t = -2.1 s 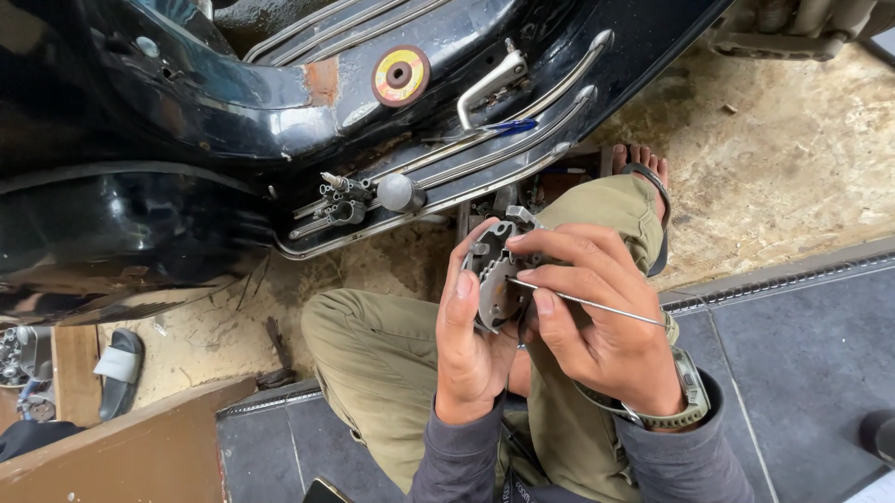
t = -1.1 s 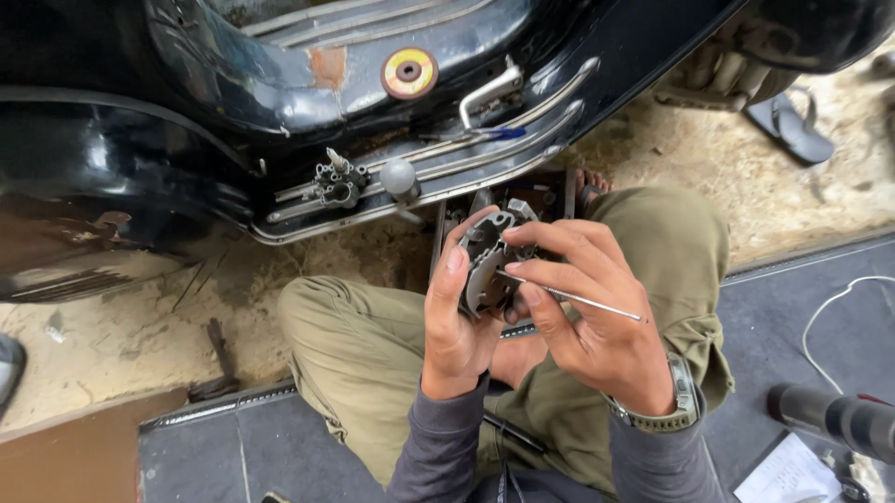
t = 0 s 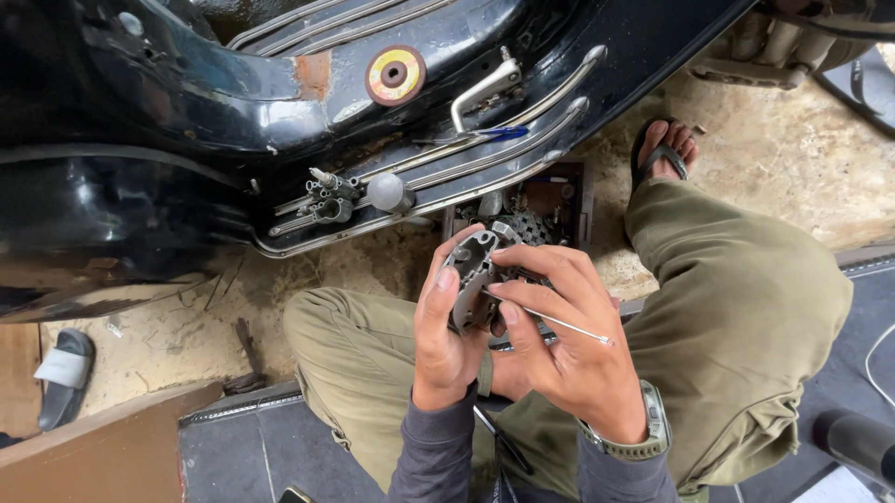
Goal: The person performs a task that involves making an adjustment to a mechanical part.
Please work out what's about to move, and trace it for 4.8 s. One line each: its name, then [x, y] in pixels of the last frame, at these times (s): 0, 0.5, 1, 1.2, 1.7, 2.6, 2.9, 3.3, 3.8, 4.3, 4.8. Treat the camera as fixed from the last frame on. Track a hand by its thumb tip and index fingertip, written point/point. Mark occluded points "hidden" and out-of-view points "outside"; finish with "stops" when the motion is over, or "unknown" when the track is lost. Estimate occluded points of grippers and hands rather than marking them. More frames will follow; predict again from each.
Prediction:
grey cast metal housing: [475, 278] [457, 285] [448, 288] [449, 287] [457, 285] stops
thin metal rod: [547, 316] [533, 321] [520, 323] [524, 319] [528, 318] [522, 316] [523, 315] [520, 315] [523, 316] [521, 311] [524, 307]
left hand: [449, 271]/[479, 232] [436, 279]/[464, 232] [430, 282]/[457, 238] [430, 283]/[460, 239] [437, 277]/[469, 237] [431, 274]/[464, 235] [431, 274]/[462, 233] [430, 275]/[460, 235] [439, 278]/[459, 233] stops
right hand: [511, 303]/[495, 294] [498, 306]/[478, 292] [485, 309]/[468, 299] [488, 303]/[472, 291] [492, 304]/[478, 295] [488, 303]/[474, 293] [489, 302]/[475, 293] [487, 301]/[471, 288] [493, 299]/[479, 291] stops

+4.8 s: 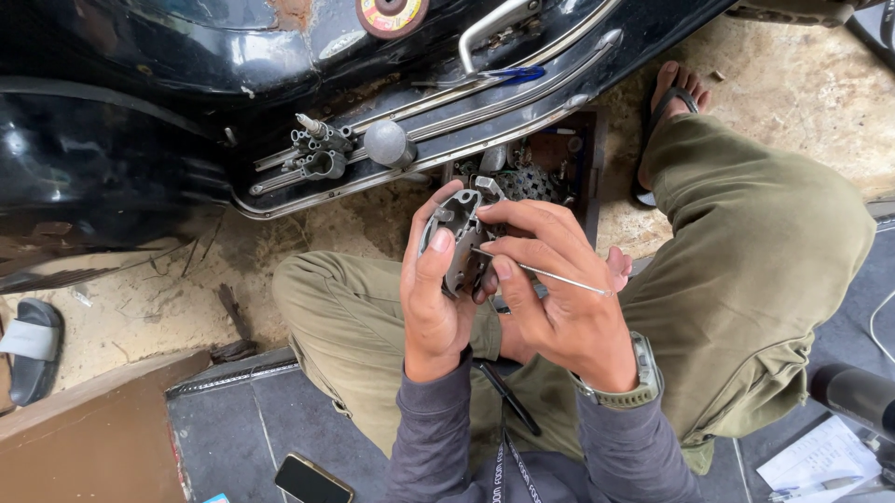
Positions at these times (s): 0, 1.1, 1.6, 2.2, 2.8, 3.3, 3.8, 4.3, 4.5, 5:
thin metal rod: [540, 271] [542, 277] [541, 284] [551, 287] [550, 292] [561, 271] [567, 268] [556, 285] stops
left hand: [445, 234]/[461, 188] [443, 241]/[460, 187] [445, 238]/[459, 187] [442, 243]/[457, 190] [446, 240]/[465, 192] [453, 256]/[466, 192] [445, 251]/[466, 187] [441, 246]/[465, 194] [448, 251]/[461, 194] [450, 256]/[461, 192]
right hand: [503, 261]/[487, 253] [503, 270]/[481, 254] [506, 264]/[494, 260] [510, 269]/[495, 268] [507, 275]/[508, 271] [512, 259]/[513, 254] [522, 257]/[516, 254] [512, 273]/[506, 266] stops

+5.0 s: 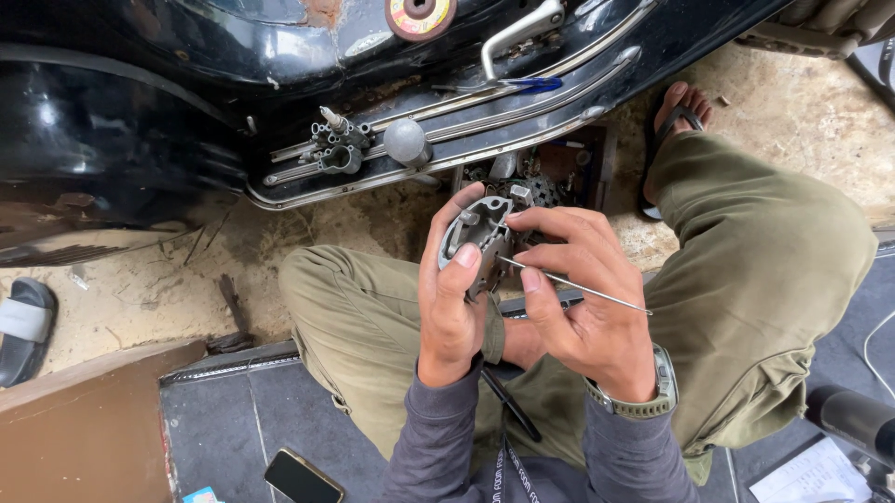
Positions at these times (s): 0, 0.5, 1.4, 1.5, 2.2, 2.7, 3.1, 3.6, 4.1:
thin metal rod: [575, 285] [570, 282] [578, 281] [580, 279] [576, 280] [578, 282] [571, 285] [582, 291] [588, 300]
left hand: [472, 250]/[482, 191] [469, 255]/[472, 189] [476, 253]/[485, 217] [479, 253]/[487, 217] [470, 239]/[482, 202] [476, 243]/[486, 212] stops

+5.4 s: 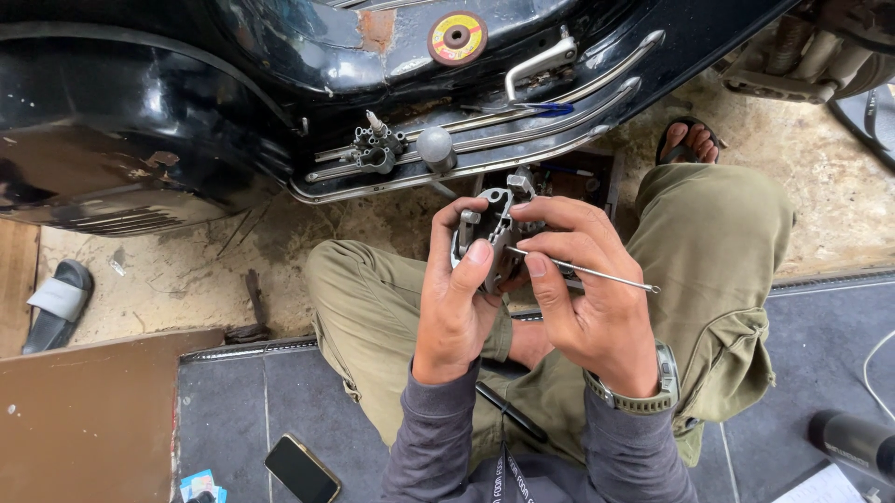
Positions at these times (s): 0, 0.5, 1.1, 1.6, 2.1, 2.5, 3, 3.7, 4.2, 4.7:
grey cast metal housing: [489, 236] [490, 242] [491, 236] [491, 224] [490, 215] [495, 224] [486, 236] [494, 246] [500, 243] [492, 234]
thin metal rod: [582, 268] [584, 274] [587, 261] [573, 257] [570, 246] [579, 258] [575, 270] [589, 280] [595, 276] [579, 264]
left hand: [484, 244]/[486, 210] [486, 251]/[485, 216] [490, 253]/[484, 218] [490, 240]/[488, 215] [485, 226]/[493, 196] [494, 241]/[499, 211] [487, 262]/[484, 220] [496, 264]/[492, 229] [498, 264]/[500, 225] [488, 249]/[495, 214]
right hand: [534, 256]/[524, 247] [539, 261]/[525, 256] [542, 247]/[529, 248] [532, 241]/[525, 250] [532, 230]/[525, 239] [539, 239]/[533, 253] [532, 256]/[524, 262] [545, 265]/[537, 276] [549, 264]/[538, 267] [537, 247]/[530, 261]

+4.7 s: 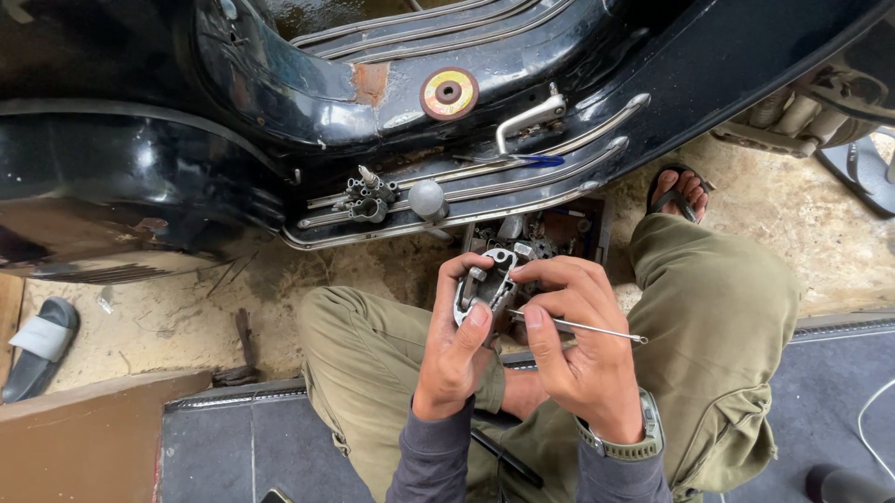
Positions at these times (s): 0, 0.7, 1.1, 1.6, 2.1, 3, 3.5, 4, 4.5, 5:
left hand: [482, 306]/[490, 265] [481, 304]/[485, 264] [482, 311]/[486, 264] [478, 325]/[480, 272] [480, 326]/[481, 270] [483, 315]/[484, 274] [479, 310]/[481, 264] [478, 298]/[484, 263] [479, 297]/[485, 263] [495, 297]/[499, 258]
right hand: [532, 307]/[525, 318] [528, 306]/[520, 312] [530, 315]/[529, 319] [529, 326]/[521, 325] [530, 326]/[523, 329] [534, 325]/[527, 330] [530, 315]/[523, 318] [527, 308]/[520, 311] [525, 306]/[520, 313] [536, 305]/[529, 308]

